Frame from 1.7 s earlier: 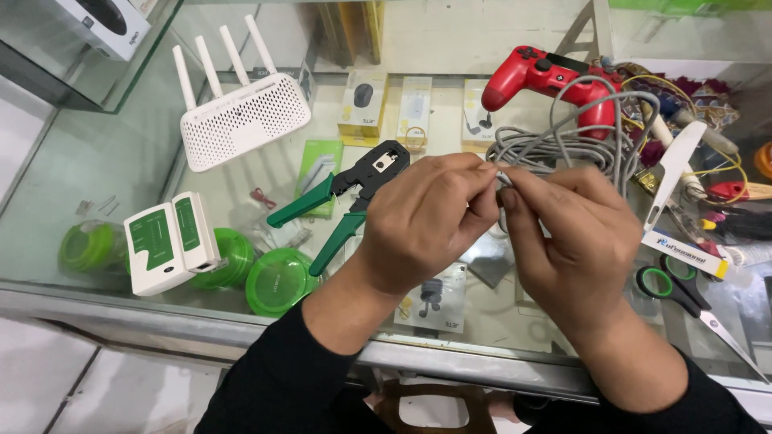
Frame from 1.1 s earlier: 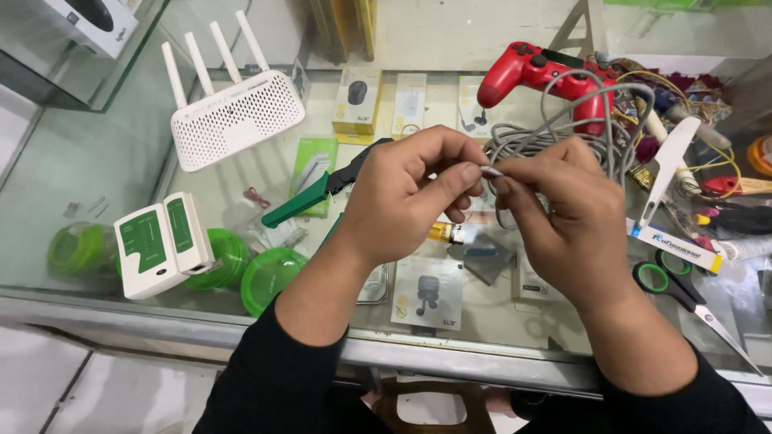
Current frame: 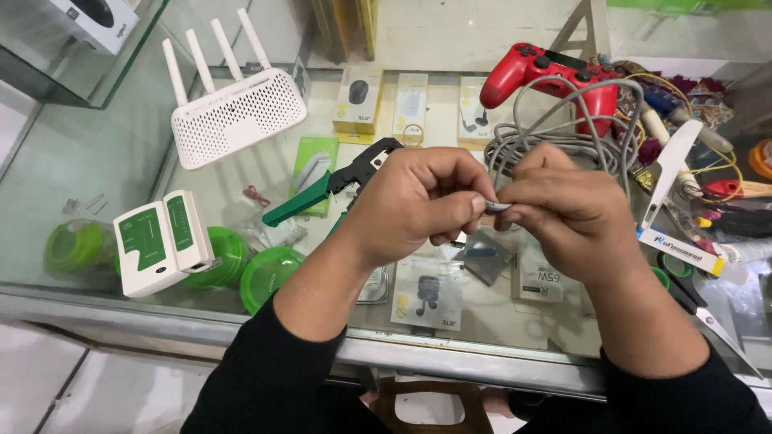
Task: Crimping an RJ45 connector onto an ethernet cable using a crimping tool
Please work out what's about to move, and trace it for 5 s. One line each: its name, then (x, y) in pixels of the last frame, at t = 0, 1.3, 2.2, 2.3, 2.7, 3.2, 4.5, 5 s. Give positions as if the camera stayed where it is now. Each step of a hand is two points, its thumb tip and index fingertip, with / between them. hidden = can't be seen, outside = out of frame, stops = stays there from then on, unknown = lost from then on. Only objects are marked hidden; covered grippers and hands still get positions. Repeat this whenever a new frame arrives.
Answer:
green-handled crimping tool: (350, 181) (350, 181) (350, 181) (350, 181) (350, 181) (366, 198) (577, 151) (568, 187)
gray ethernet cable: (564, 139) (587, 138) (572, 141) (569, 145) (572, 149) (601, 154) (510, 139) (562, 104)
left hand: (483, 205)/(488, 204) (493, 161)/(497, 151) (493, 176)/(502, 168) (493, 180)/(501, 178) (474, 189)/(475, 193) (367, 267)/(306, 192) (491, 156)/(473, 81) (465, 162)/(495, 127)
right hand: (506, 212)/(496, 210) (518, 171)/(506, 155) (523, 184)/(504, 204) (518, 193)/(501, 217) (498, 202)/(498, 216) (524, 169)/(503, 179) (549, 165)/(516, 159) (564, 184)/(545, 172)

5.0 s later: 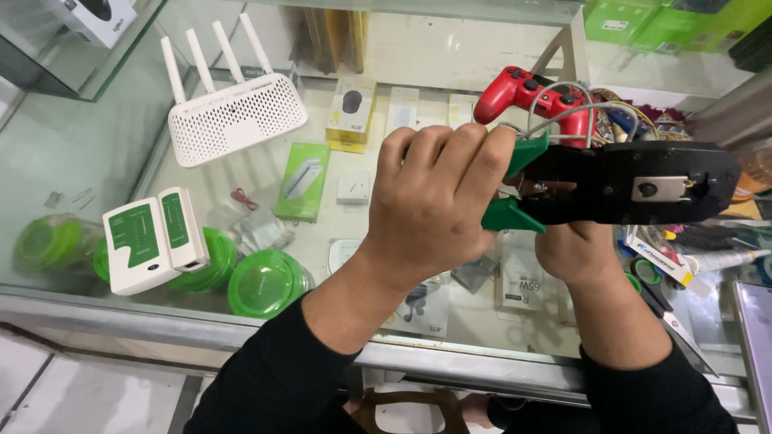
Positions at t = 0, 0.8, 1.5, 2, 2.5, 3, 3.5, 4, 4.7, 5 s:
green-handled crimping tool: (585, 183) (609, 206) (614, 208) (585, 195) (588, 199) (593, 199) (595, 200) (600, 203) (608, 204) (607, 204)
gray ethernet cable: (549, 123) (557, 134) (551, 138) (548, 135) (537, 143) (545, 141) (547, 142) (552, 143) stops
left hand: (471, 168)/(501, 137) (481, 158)/(504, 151) (481, 163)/(505, 151) (463, 159)/(495, 145) (456, 158)/(493, 151) (466, 153)/(494, 151) (454, 162)/(493, 150) (471, 162)/(494, 151) (485, 154)/(493, 154) (478, 156)/(494, 154)
right hand: (549, 196)/(532, 184) (553, 187)/(544, 181) (541, 188)/(534, 189) (552, 187)/(541, 180) (559, 173)/(550, 173) (550, 172)/(542, 171) (536, 173)/(539, 169) (537, 180)/(541, 176) (523, 187)/(535, 176) (529, 182)/(532, 175)

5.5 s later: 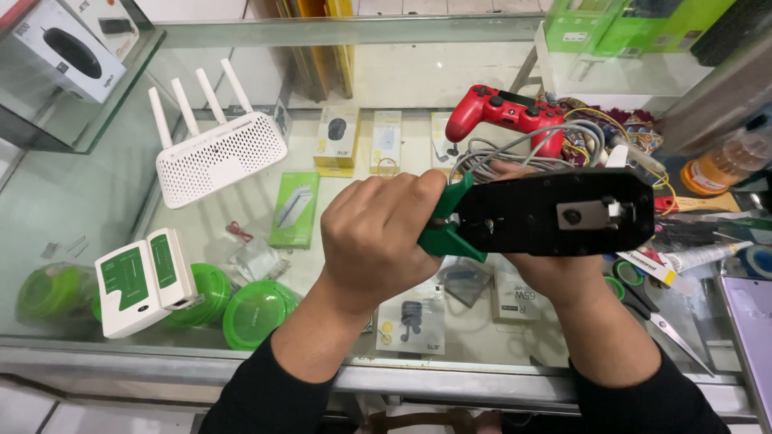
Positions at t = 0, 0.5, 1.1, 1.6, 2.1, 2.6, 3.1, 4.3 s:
green-handled crimping tool: (513, 217) (503, 195) (496, 206) (494, 182) (501, 303) (517, 199) (504, 235) (479, 244)
gray ethernet cable: (519, 157) (492, 147) (491, 152) (481, 250) (554, 184) (515, 269) (537, 172) (519, 172)
left hand: (427, 199)/(435, 183) (455, 204)/(439, 177) (418, 213)/(433, 192) (445, 228)/(442, 183) (528, 210)/(504, 199) (463, 243)/(446, 211) (419, 218)/(422, 211) (386, 251)/(402, 232)
right hand: (491, 233)/(503, 183) (510, 210)/(535, 244) (494, 221)/(524, 197) (501, 200)/(531, 237) (500, 248)/(480, 260) (498, 209)/(494, 211) (506, 206)/(498, 219) (485, 225)/(481, 221)

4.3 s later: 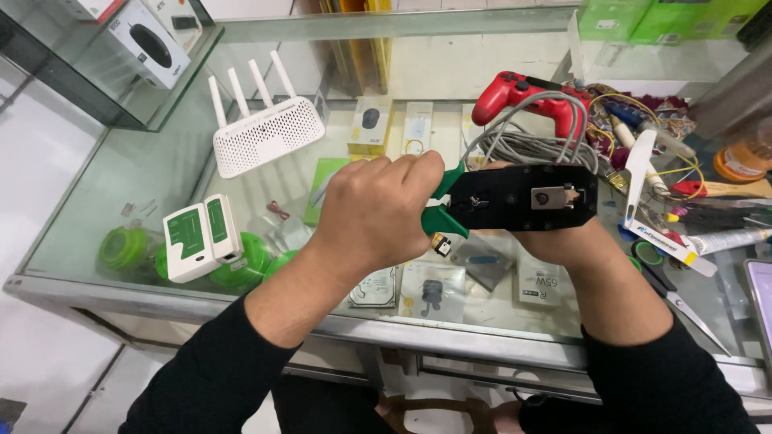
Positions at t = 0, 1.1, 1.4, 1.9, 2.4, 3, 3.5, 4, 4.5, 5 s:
green-handled crimping tool: (489, 199) (329, 138) (345, 170) (358, 172) (359, 159) stops
gray ethernet cable: (533, 142) (557, 150) (546, 146) (555, 142) (546, 133) (517, 136) (515, 136) (516, 137) (519, 136) (512, 142)
left hand: (407, 207)/(422, 189) (345, 196)/(294, 154) (356, 210)/(313, 168) (370, 209)/(327, 171) (444, 155)/(460, 119) (453, 162)/(457, 166) (457, 169)/(464, 173) (461, 162)/(456, 169) (470, 168)/(466, 162) (381, 116)/(383, 113)
right hand: (500, 192)/(496, 187) (500, 152)/(488, 147) (492, 163)/(480, 160) (500, 154)/(482, 151) (505, 153)/(500, 148) (481, 172)/(481, 177) (487, 179)/(483, 181) (487, 169)/(484, 183) (484, 168)/(492, 186) (505, 155)/(503, 165)

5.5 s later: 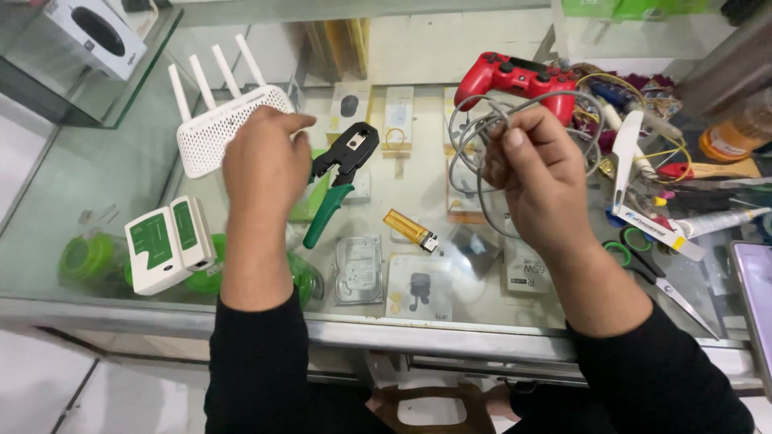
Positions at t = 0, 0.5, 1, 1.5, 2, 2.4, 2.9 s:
gray ethernet cable: (501, 133) (531, 121) (516, 129) (501, 127) (499, 127) (519, 119) (498, 109)
left hand: (299, 140)/(314, 129) (469, 133)/(474, 126) (455, 147)/(454, 145) (332, 86)/(337, 88) (296, 134)/(285, 99) (465, 129)/(476, 115) (471, 148)/(482, 157)
right hand: (512, 132)/(501, 131) (476, 148)/(473, 147) (475, 158)/(465, 173) (500, 146)/(490, 168) (487, 151)/(487, 143) (465, 155)/(470, 153) (482, 143)/(482, 133)

